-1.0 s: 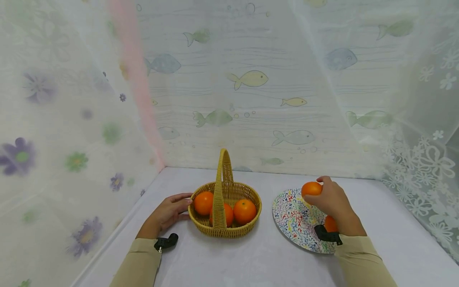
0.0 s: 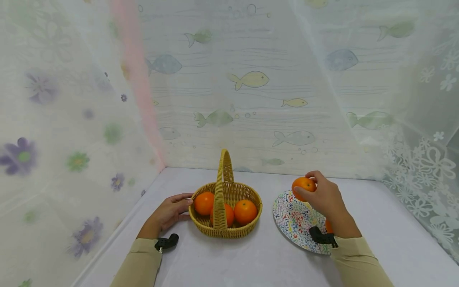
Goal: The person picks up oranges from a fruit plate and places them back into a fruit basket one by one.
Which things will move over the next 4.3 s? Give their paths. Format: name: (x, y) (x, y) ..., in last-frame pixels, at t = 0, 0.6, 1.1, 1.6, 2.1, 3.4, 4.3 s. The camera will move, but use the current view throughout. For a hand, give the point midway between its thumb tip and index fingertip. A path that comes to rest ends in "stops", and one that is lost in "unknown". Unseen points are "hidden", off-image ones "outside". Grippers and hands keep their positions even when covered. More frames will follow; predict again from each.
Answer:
small orange: (304, 189) (302, 191) (295, 191) (290, 193) (277, 195) (252, 189) (245, 194)
right hand: (298, 182) (297, 184) (291, 187) (284, 190) (273, 193) (246, 187) (240, 191)

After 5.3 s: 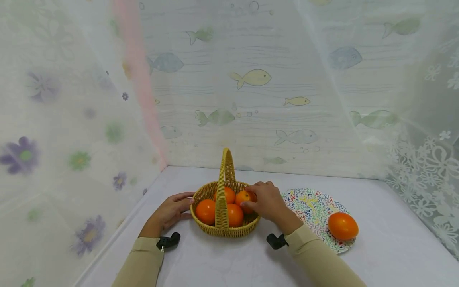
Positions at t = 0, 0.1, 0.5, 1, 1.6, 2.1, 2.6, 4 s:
right hand: (241, 197) (242, 196) (245, 197) (263, 204) (296, 207) (318, 210) (336, 211) (334, 222)

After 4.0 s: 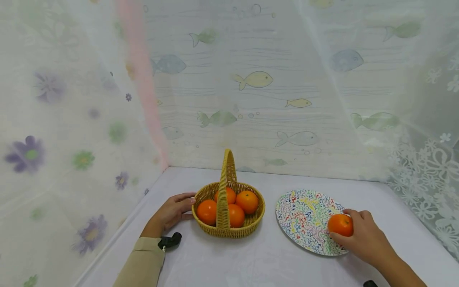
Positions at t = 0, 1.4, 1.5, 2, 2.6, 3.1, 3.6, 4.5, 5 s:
large orange: (341, 226) (316, 209) (313, 207) (296, 204) (281, 193) (268, 194) (258, 200) (251, 204) (251, 204)
right hand: (335, 223) (308, 207) (306, 205) (289, 202) (274, 190) (264, 193) (254, 198) (249, 203) (250, 203)

